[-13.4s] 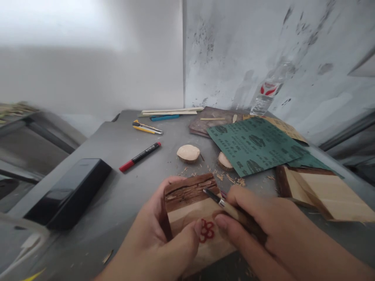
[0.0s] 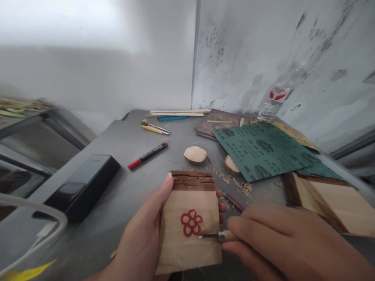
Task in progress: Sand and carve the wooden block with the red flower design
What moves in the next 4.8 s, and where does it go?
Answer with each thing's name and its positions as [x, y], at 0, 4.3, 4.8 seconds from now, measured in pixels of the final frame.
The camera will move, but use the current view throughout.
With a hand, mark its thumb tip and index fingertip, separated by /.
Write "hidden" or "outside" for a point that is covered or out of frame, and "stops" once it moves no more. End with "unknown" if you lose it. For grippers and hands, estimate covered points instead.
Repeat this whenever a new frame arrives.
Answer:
left hand: [177, 174]/[212, 184] [178, 169]/[202, 176] [184, 180]/[190, 166]

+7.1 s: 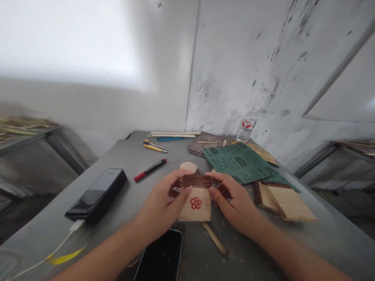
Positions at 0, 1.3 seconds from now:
left hand: [191, 186]/[193, 175] [165, 167]/[162, 159]

